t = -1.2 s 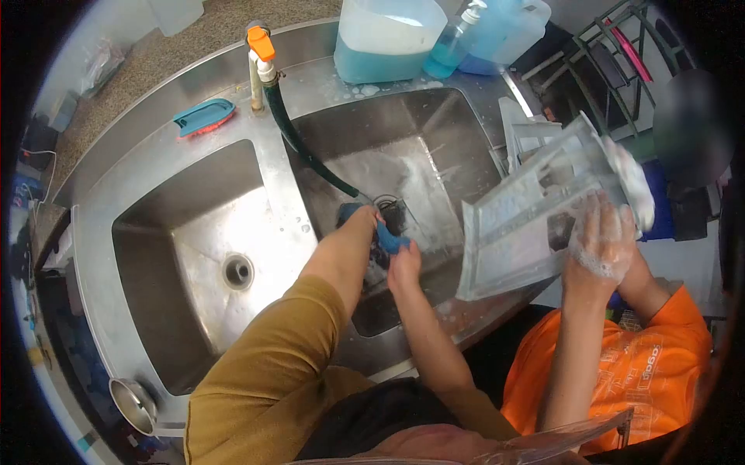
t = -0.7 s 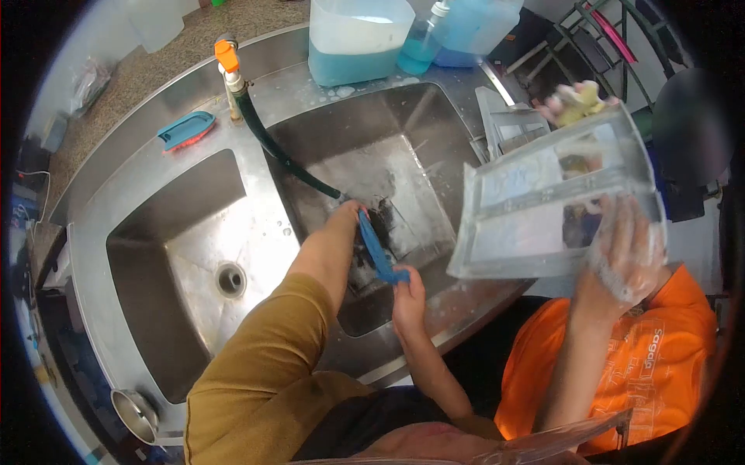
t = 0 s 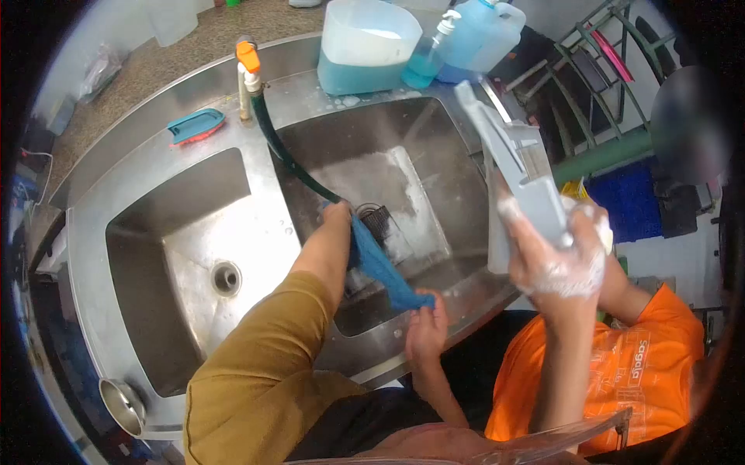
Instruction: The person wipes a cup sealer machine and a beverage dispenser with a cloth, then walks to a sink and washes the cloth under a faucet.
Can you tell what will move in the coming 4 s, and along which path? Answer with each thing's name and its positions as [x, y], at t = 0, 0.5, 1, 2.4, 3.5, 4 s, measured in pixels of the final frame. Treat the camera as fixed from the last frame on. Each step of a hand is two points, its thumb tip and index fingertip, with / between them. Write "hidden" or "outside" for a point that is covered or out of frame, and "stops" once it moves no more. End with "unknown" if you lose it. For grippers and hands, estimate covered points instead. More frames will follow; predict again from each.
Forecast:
blue cloth: [378, 265] [374, 235] [344, 202] [370, 238] [360, 267] [356, 247]
left hand: [338, 203]/[341, 209] [324, 202]/[338, 203] [342, 214]/[354, 225] [353, 203]/[367, 213] [362, 279]/[373, 276] [372, 273]/[361, 267]
right hand: [421, 307]/[421, 292] [408, 212]/[409, 207] [340, 212]/[357, 193] [376, 253]/[384, 233] [378, 246]/[355, 232] [358, 221]/[367, 213]

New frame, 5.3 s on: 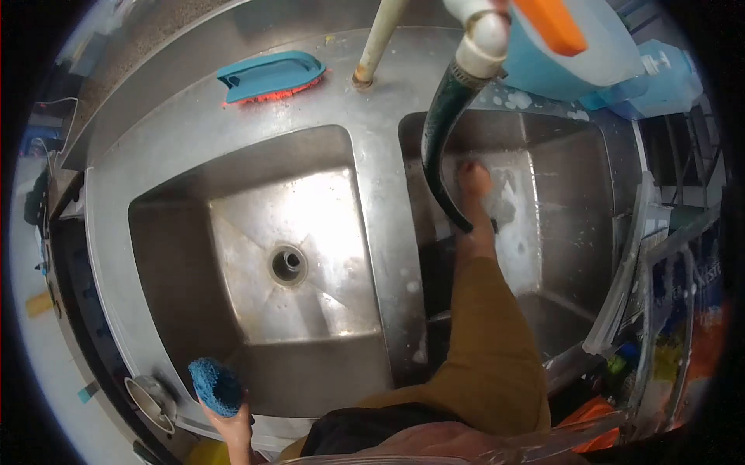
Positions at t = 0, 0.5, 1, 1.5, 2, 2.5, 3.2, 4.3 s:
blue cloth: [216, 387] [232, 392] [245, 391] [316, 351] [333, 357] [344, 349] [346, 370] [252, 403]
dark green faucet hose: [432, 155] [432, 155] [432, 155] [423, 184] [359, 213] [364, 197] [384, 199] [392, 313]
left hand: [243, 397]/[204, 377] [259, 400]/[216, 380] [275, 412]/[234, 380] [325, 375]/[304, 343] [339, 385]/[313, 342] [358, 365]/[346, 328] [357, 376]/[348, 330] [277, 425]/[276, 403]
right hand: [467, 163]/[470, 168] [473, 149]/[475, 154] [479, 197]/[460, 200] [431, 277]/[439, 264] [320, 294]/[333, 289] [317, 291]/[326, 275] [349, 316]/[363, 290] [227, 393]/[227, 371]

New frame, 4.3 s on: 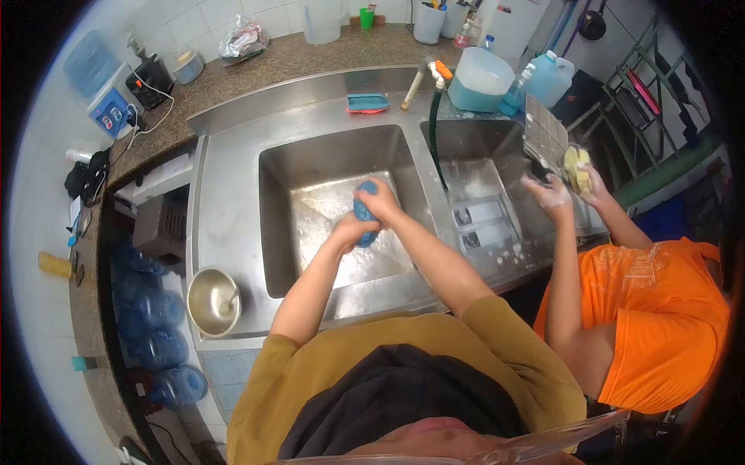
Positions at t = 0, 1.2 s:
blue cloth: [365, 212] [330, 224]
left hand: [378, 228]/[377, 218] [348, 242]/[342, 243]
right hand: [358, 194]/[359, 184] [322, 210]/[328, 202]

